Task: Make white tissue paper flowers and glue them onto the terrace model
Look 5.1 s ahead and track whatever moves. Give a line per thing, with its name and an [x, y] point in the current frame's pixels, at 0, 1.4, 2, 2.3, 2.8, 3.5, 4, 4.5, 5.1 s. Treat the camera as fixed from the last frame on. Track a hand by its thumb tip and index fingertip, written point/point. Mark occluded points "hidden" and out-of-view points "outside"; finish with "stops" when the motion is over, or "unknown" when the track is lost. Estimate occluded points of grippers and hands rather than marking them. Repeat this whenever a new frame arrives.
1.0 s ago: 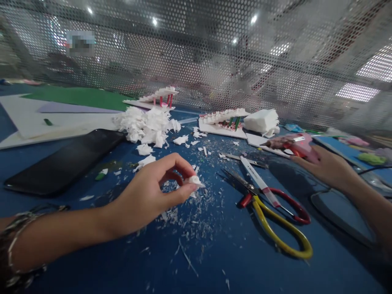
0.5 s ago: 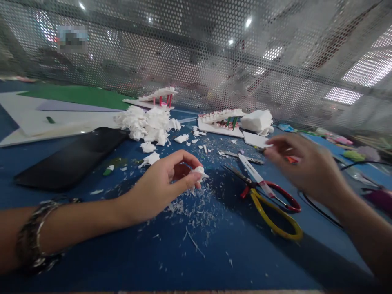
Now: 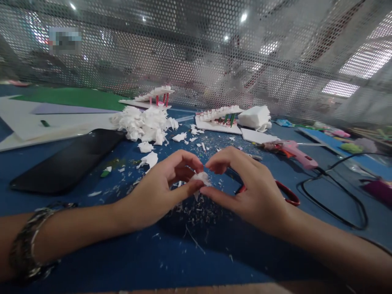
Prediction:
twisted white tissue piece: [202, 179] [207, 197] [200, 178] [202, 181] [204, 182] [210, 194] [211, 190] [209, 194] [211, 197]
left hand: [204, 181]/[202, 171] [206, 197]/[210, 175] [202, 181]/[204, 177] [205, 184]/[207, 179] [209, 183]/[209, 181] [220, 185]/[216, 182] [219, 191]/[218, 202] [217, 186]/[215, 202] [217, 191]/[208, 208]
right hand: [201, 189]/[207, 170] [222, 176]/[218, 184] [221, 181]/[222, 185] [222, 174]/[230, 194] [221, 176]/[224, 197] [212, 197]/[204, 191] [216, 195]/[206, 184] [218, 192]/[211, 190] [221, 197]/[212, 177]

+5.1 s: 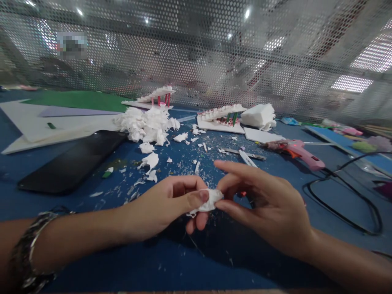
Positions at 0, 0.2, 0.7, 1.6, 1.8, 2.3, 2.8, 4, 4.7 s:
twisted white tissue piece: [208, 199] [208, 202] [212, 205] [211, 200] [211, 197] [208, 201] [204, 183] [194, 166] [183, 152]
red and yellow handled scissors: [245, 194] [245, 194] [245, 194] [245, 194] [245, 194] [245, 194] [245, 194] [258, 171] [229, 160]
white and pink pen: [250, 162] [250, 162] [250, 162] [250, 162] [250, 162] [250, 162] [260, 169] [221, 146] [221, 146]
left hand: [216, 193]/[206, 210] [217, 192]/[208, 208] [210, 208]/[193, 232] [211, 205]/[203, 228] [211, 203]/[200, 225] [210, 197]/[197, 222] [208, 179]/[199, 203] [197, 165]/[193, 184] [187, 150]/[187, 169]
right hand: [220, 199]/[209, 178] [216, 204]/[208, 198] [212, 212]/[208, 207] [213, 215]/[203, 187] [216, 207]/[213, 192] [247, 178]/[247, 176] [265, 194]/[268, 183] [269, 201]/[271, 199] [226, 192]/[238, 195]

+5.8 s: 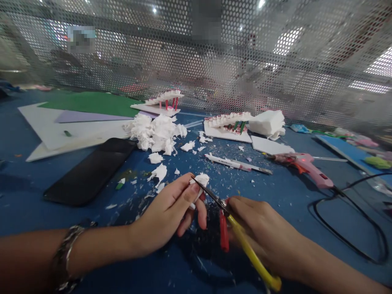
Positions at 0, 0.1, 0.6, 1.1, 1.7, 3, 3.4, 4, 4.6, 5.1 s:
twisted white tissue piece: [199, 183] [205, 192] [204, 190] [209, 206] [182, 166] hidden hidden hidden hidden hidden
small tissue flower bud: hidden hidden hidden [207, 180] [207, 180] [243, 201] [248, 198] [207, 189] [204, 198] [204, 196]
red and yellow handled scissors: [228, 212] [230, 216] [229, 214] [228, 214] [259, 196] [255, 193] [256, 190] stops
white and pink pen: [228, 163] [228, 163] [228, 163] [228, 163] [228, 163] [228, 163] [228, 163] [228, 164] [282, 171] [286, 205]
left hand: [204, 183]/[201, 199] [208, 189]/[205, 207] [211, 192]/[208, 209] [216, 198]/[214, 223] [179, 169]/[177, 171] [240, 208]/[237, 198] [240, 195]/[246, 198] [208, 191]/[208, 191] [200, 206]/[211, 204] [198, 201]/[209, 201]
right hand: [220, 226]/[229, 230] [214, 250]/[227, 226] [211, 235]/[231, 226] [208, 236]/[232, 228] [261, 201]/[270, 207] [261, 200]/[265, 198] [249, 200]/[242, 187] [237, 167]/[235, 168] [289, 167]/[289, 170] [245, 197]/[254, 204]

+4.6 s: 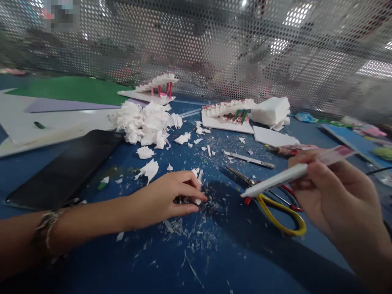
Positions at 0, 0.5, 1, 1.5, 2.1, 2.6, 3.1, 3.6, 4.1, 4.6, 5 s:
white and pink pen: [295, 171] [296, 211] [268, 217] [270, 218] [271, 221] [271, 226] [268, 233] [269, 224] [269, 223] [270, 224] [267, 225]
left hand: [195, 207]/[207, 205] [193, 202]/[205, 202] [194, 201]/[197, 203] [195, 202]/[198, 202] [193, 199]/[200, 204] [193, 200]/[198, 204] [195, 201]/[200, 203] [194, 201]/[198, 203] stops
right hand: [304, 166]/[303, 169] [246, 198]/[256, 206] [222, 207]/[211, 207] [220, 206]/[211, 209] [224, 206]/[214, 213] [224, 208]/[213, 214] [223, 211]/[213, 221] [223, 206]/[213, 212] [223, 205]/[214, 211] [223, 205]/[214, 212] [222, 208]/[212, 213]

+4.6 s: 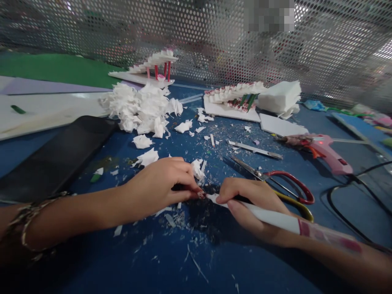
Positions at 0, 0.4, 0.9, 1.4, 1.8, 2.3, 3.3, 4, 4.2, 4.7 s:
white and pink pen: [285, 222] [281, 223] [283, 227] [281, 223] [280, 226] [285, 227] [285, 248] [290, 234] [286, 225] [286, 214]
right hand: [229, 200]/[219, 207] [229, 203]/[217, 208] [227, 205]/[215, 210] [226, 204]/[213, 207] [225, 203]/[210, 206] [227, 202]/[214, 205] [228, 211]/[213, 218] [230, 202]/[216, 209] [228, 205]/[215, 210] [229, 198]/[217, 205]

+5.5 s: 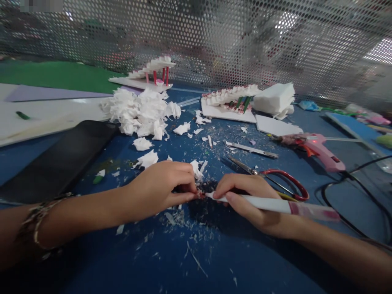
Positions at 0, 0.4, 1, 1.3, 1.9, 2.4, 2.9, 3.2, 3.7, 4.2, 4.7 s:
white and pink pen: [276, 205] [280, 203] [291, 205] [275, 208] [283, 219] [287, 210] [281, 215] [284, 212] [281, 212] [281, 219] [280, 213]
left hand: [194, 193]/[189, 198] [194, 193]/[190, 197] [198, 193]/[198, 197] [196, 188]/[201, 194] [197, 190]/[197, 196] [196, 189]/[197, 197] [196, 189]/[197, 196] [193, 192]/[191, 203] [198, 200]/[194, 205] [197, 200]/[190, 206] [196, 199]/[189, 206]
right hand: [228, 193]/[217, 200] [229, 192]/[218, 201] [236, 190]/[223, 200] [224, 196]/[214, 203] [229, 201]/[216, 209] [231, 193]/[218, 200] [230, 196]/[217, 204] [231, 195]/[219, 203] [229, 197]/[217, 206] [228, 202]/[215, 210] [229, 201]/[219, 212]

